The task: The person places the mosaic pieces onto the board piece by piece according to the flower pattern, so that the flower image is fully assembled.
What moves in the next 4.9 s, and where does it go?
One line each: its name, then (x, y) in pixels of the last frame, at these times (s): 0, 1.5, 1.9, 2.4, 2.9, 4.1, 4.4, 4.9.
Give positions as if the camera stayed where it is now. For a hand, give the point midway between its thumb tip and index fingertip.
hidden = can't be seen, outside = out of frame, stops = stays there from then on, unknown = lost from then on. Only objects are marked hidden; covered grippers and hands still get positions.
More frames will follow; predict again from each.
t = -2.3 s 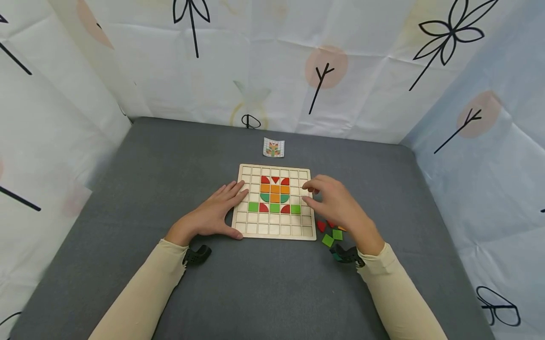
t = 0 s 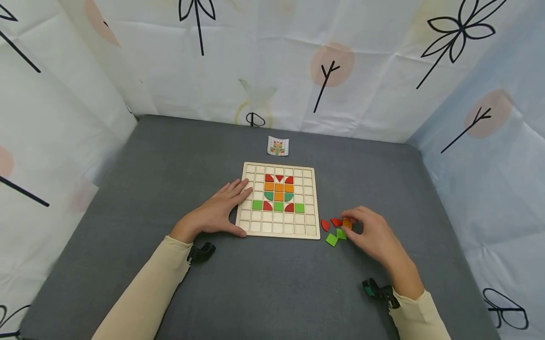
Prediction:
green square tile: (341, 234) (342, 233) (342, 233) (340, 226) (333, 221) (308, 213) (299, 214) (292, 212)
right hand: (342, 225) (342, 238) (343, 237) (341, 230) (335, 225) (308, 217) (300, 217) (293, 217)

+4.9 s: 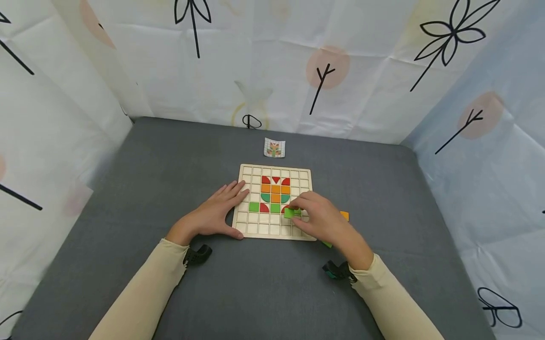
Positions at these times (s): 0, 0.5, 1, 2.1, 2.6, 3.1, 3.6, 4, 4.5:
green square tile: (289, 213) (282, 213) (277, 215) stops
right hand: (290, 218) (282, 217) (277, 219) (275, 221) (274, 221) (275, 221) (280, 219) (288, 215) (300, 211)

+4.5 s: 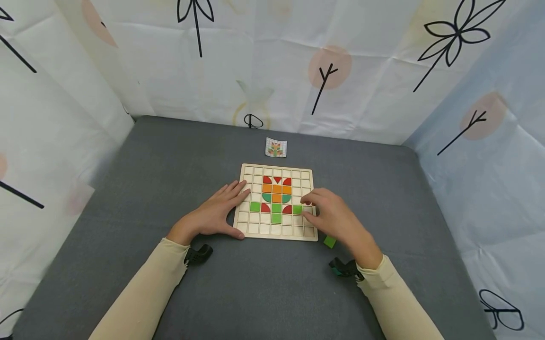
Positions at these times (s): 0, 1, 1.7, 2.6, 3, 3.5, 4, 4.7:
right hand: (302, 211) (317, 206) (328, 207) (345, 210) (347, 213) stops

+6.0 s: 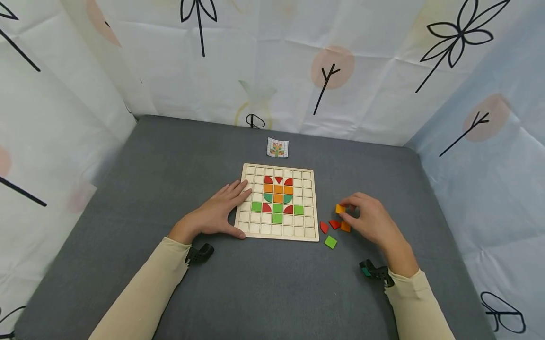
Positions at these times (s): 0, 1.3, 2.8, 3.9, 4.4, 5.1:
orange square tile: (341, 209) (326, 209) (298, 213) (289, 218) stops
right hand: (340, 213) (324, 213) (297, 217) (287, 221) stops

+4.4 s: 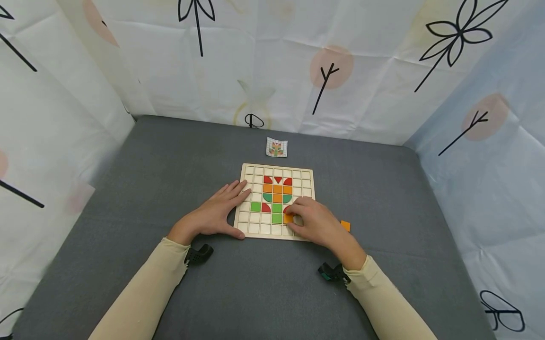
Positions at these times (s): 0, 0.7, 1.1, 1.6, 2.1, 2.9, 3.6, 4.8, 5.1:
right hand: (285, 222) (286, 222) (290, 219) (304, 213) (320, 206) (336, 209) (336, 218) (332, 225) (332, 225)

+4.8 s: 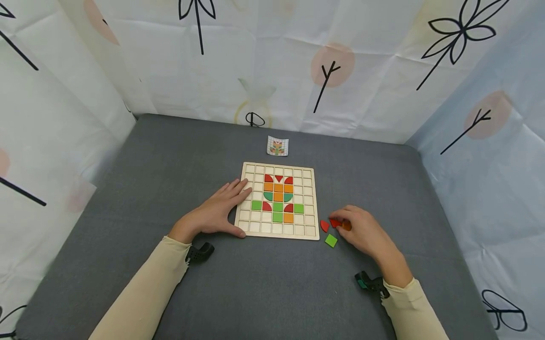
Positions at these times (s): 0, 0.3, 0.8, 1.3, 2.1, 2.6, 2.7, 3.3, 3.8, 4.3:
red quarter-circle tile: (335, 222) (335, 222) (334, 222) (333, 222) (332, 221) (330, 219) (329, 219) (323, 217) (319, 216) (312, 214)
right hand: (333, 223) (333, 224) (334, 224) (333, 225) (331, 225) (327, 223) (326, 223) (320, 222) (314, 220) (308, 219)

